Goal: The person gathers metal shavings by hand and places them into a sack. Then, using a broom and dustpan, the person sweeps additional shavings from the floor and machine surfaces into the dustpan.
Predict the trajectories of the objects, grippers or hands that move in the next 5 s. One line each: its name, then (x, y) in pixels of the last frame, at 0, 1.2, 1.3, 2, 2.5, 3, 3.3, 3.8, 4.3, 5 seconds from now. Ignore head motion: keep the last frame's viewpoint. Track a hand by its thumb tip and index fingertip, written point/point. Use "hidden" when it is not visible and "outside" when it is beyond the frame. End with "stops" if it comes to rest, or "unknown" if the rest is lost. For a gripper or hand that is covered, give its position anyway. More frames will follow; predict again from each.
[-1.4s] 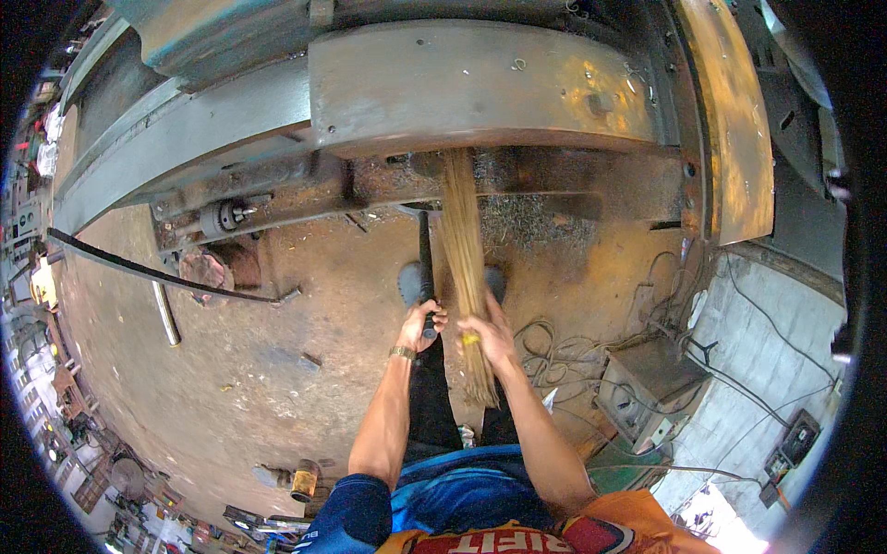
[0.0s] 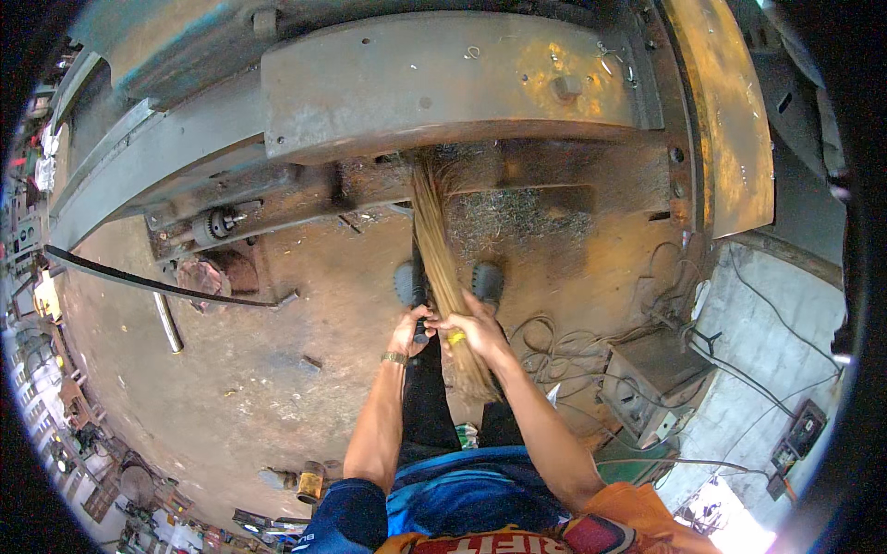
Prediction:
straw stick broom with yellow band: (443, 274) (437, 286) (427, 289) (500, 296) (559, 350) (497, 369) (496, 371) (402, 364) (382, 395) (405, 351)
black long-handled dustpan: (417, 256) (414, 278) (412, 227) (410, 240) (411, 239) (416, 244) (416, 243) (413, 235) stops
left hand: (431, 311)/(428, 310) (429, 313)/(426, 311) (426, 313)/(426, 310) (425, 311)/(422, 310) (427, 298)/(425, 302) (431, 303)/(433, 305) (420, 304)/(419, 303) (401, 389)/(417, 374) (415, 430)/(417, 411) (438, 363)/(435, 361)
right hand: (453, 328)/(448, 303) (458, 342)/(459, 296) (461, 356)/(459, 305) (521, 386)/(520, 363) (566, 427)/(568, 412) (513, 445)/(516, 431) (506, 432)/(508, 421) (446, 446)/(456, 386) (435, 260)/(437, 262) (451, 152)/(449, 143)

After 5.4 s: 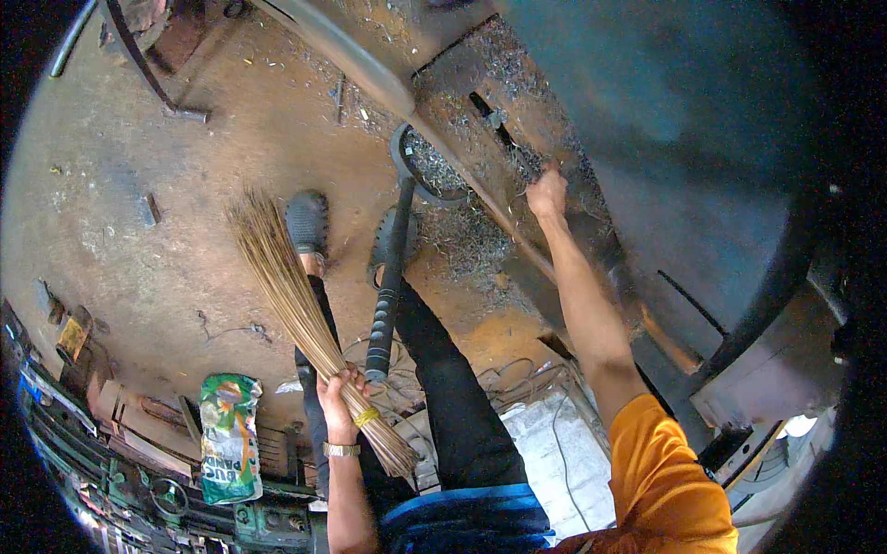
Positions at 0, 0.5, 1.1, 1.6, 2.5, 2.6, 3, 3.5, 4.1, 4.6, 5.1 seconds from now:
straw stick broom with yellow band: (308, 332) (318, 331) (347, 373) (354, 453) (298, 454) (287, 454) (271, 451) (416, 455) (532, 249) (514, 377) (494, 362)
small thin metal strip: hidden (476, 247) (229, 335) (231, 530) hidden hidden hidden hidden hidden hidden hidden
left hand: (343, 375)/(337, 366) (350, 371)/(346, 364) (368, 377)/(376, 373) (307, 435)/(315, 429) (298, 458)/(304, 450) (290, 458)/(296, 449) (270, 452)/(280, 448) (447, 507)/(438, 465) (354, 315)/(354, 310) (381, 305)/(379, 311) (385, 302)/(386, 313)
right hand: (535, 183)/(542, 173) (500, 269)/(501, 260) (276, 373)/(265, 338) (233, 536)/(228, 525) (235, 504)/(233, 492) (243, 495)/(240, 483) (324, 503)/(327, 481) (508, 552)/(493, 490) (510, 347)/(530, 291) (460, 433)/(491, 395) (453, 411)/(479, 375)

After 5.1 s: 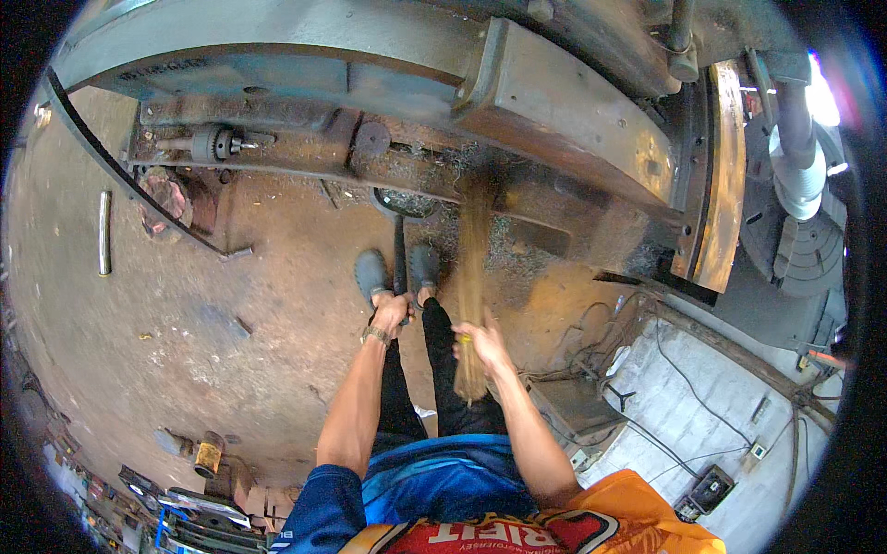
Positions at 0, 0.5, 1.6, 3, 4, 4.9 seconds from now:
straw stick broom with yellow band: (473, 288) (454, 294) (503, 297) (483, 265) (453, 277) (502, 311)
right hand: (456, 328)/(475, 304) (441, 333)/(452, 312) (510, 357)/(520, 325) (483, 298)/(493, 273) (475, 308)/(469, 297) (541, 372)/(523, 366)

